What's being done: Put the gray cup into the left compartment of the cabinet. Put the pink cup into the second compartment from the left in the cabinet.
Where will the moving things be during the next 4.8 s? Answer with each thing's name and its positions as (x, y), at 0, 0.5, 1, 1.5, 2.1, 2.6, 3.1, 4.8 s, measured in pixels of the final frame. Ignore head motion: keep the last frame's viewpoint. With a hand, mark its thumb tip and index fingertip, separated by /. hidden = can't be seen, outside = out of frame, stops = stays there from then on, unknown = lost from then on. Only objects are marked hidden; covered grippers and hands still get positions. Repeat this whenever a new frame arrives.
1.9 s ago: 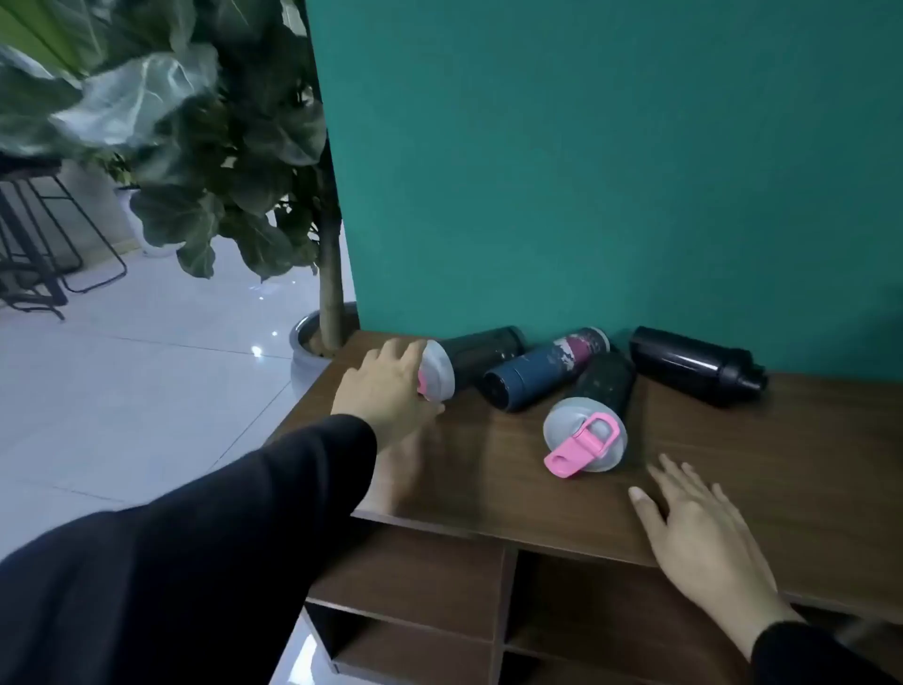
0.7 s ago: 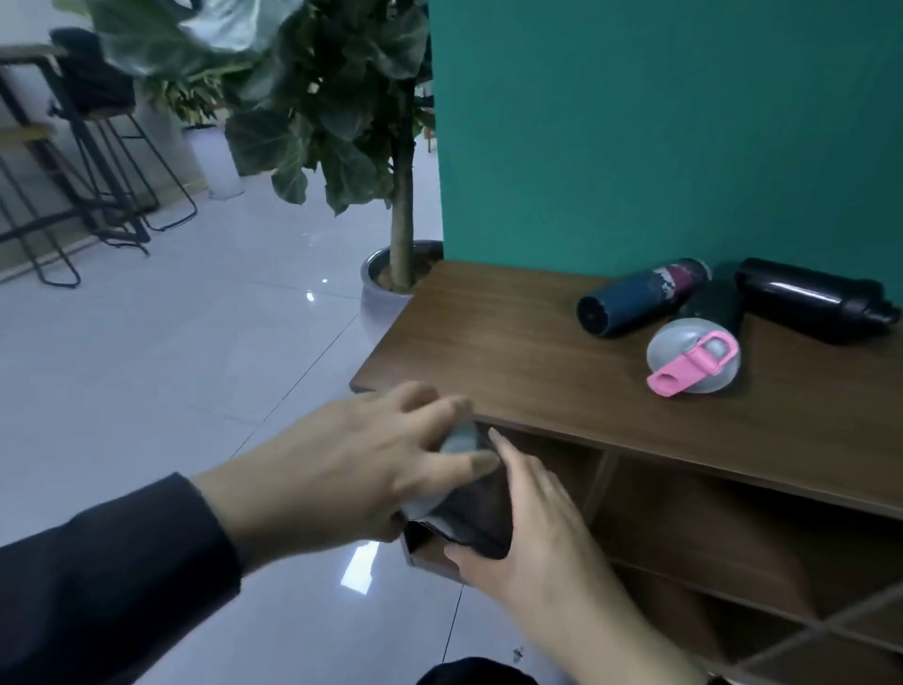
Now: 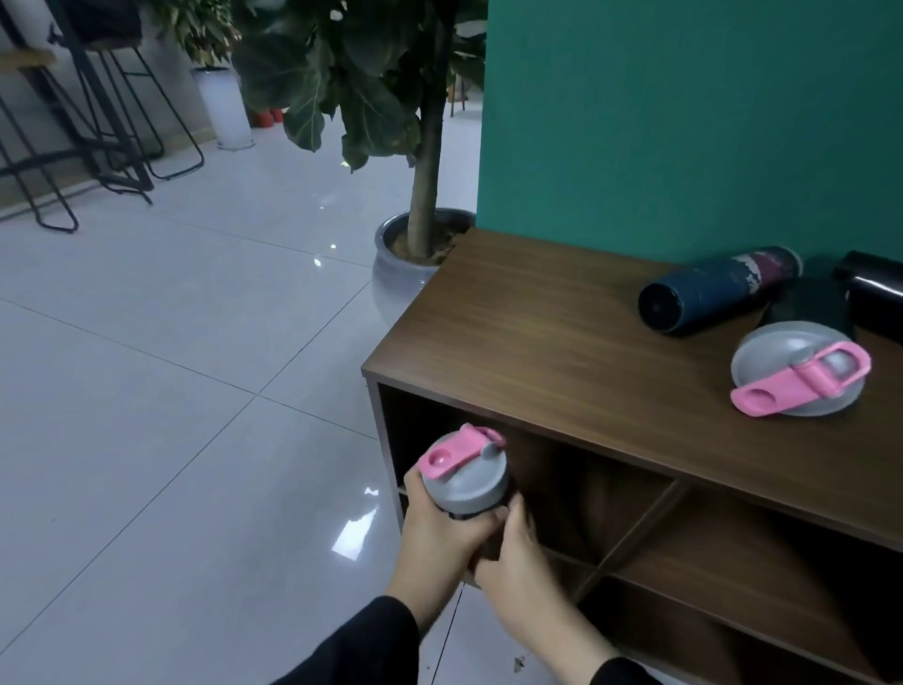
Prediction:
dark shaker cup with gray lid and pink cap: (467, 483) (466, 452) (474, 452) stops
dark shaker cup with gray lid and pink cap: (804, 343) (804, 343) (804, 343) (804, 343) (813, 347) (617, 566) (568, 508) (582, 487)
left hand: (513, 521)/(455, 459) (478, 481)/(454, 420) (458, 492)/(441, 472) (748, 441)/(732, 384) (817, 396)/(786, 312) outside/(683, 464) (605, 549)/(566, 458) (602, 505)/(562, 441)
right hand: (474, 554)/(497, 483) (474, 497)/(486, 461) (495, 501)/(494, 480) (847, 357)/outside (862, 361)/(864, 339) (643, 661)/(680, 486) (577, 568)/(587, 504) (573, 531)/(599, 496)

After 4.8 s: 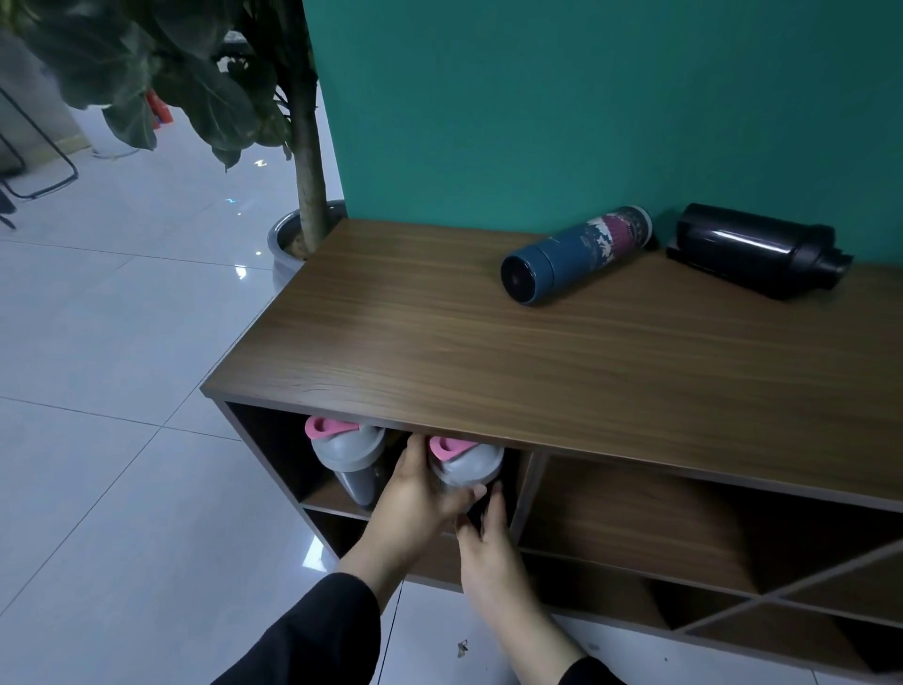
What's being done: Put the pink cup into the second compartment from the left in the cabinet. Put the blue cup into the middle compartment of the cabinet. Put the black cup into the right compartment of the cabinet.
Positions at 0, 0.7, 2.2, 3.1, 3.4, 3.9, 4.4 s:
blue patterned thermos cup: (576, 254) (585, 252) (651, 544) (587, 496) stops
left hand: (481, 488)/(444, 429) (562, 303)/(521, 242) (654, 628)/(614, 515) (583, 531)/(562, 472) (604, 568)/(616, 546) (678, 356)/(665, 343) (660, 363)/(631, 330)
right hand: (460, 519)/(489, 477) (656, 377)/(655, 347) (627, 599)/(649, 525) (563, 527)/(582, 475) (614, 573)/(607, 580) (822, 342)/(861, 308) (768, 288)/(845, 226)

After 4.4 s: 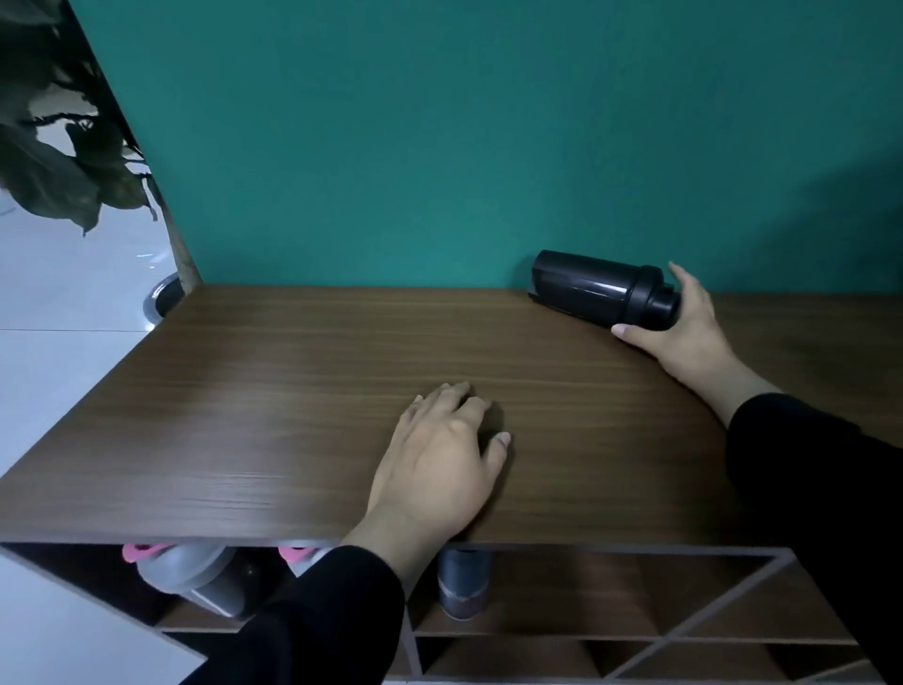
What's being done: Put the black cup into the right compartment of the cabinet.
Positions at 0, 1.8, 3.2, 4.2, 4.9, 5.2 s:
blue patterned thermos cup: (463, 580) (463, 580) (463, 580) (463, 580) (471, 568) (487, 565)
black shaker cup: (604, 291) outside (589, 573) (589, 570) stops
left hand: (506, 423)/(484, 387) outside/(597, 668) (582, 612)/(538, 529) (603, 642)/(558, 566) (472, 620)/(469, 564) (476, 611)/(476, 552)
right hand: (614, 328)/(670, 266) outside/(633, 642) (559, 602)/(617, 575) (601, 633)/(582, 628) (494, 617)/(479, 566) (512, 625)/(505, 560)

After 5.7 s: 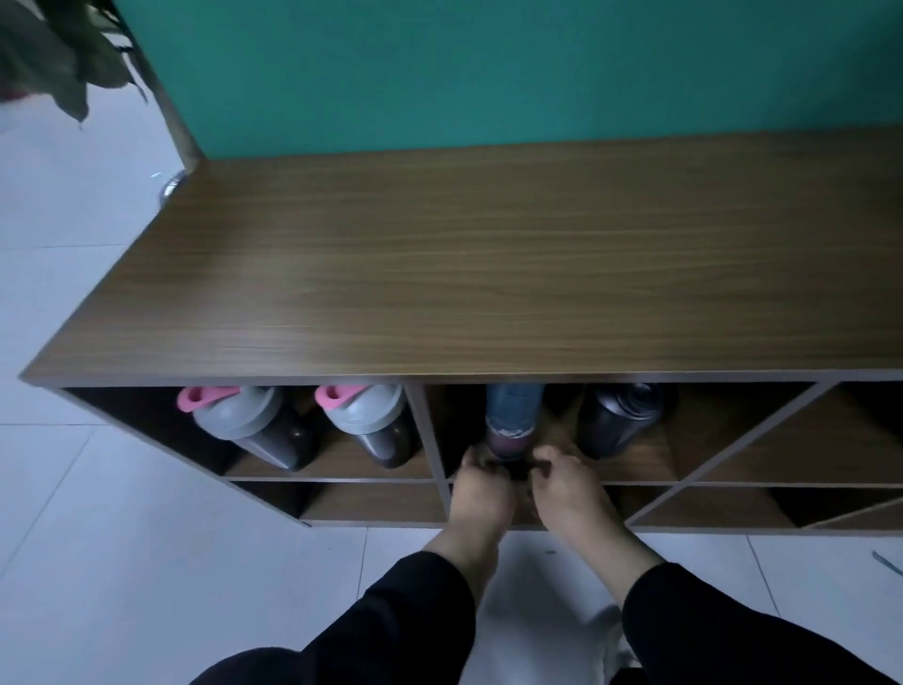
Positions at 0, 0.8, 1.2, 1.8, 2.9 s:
left hand: (495, 472)/(497, 454) (363, 428)/(357, 398) (364, 441)/(349, 407) (277, 468)/(266, 472) (262, 464)/(238, 435)
right hand: (537, 472)/(523, 462) (375, 465)/(403, 417) (372, 460)/(404, 424) (341, 493)/(347, 463) (292, 460)/(293, 414)

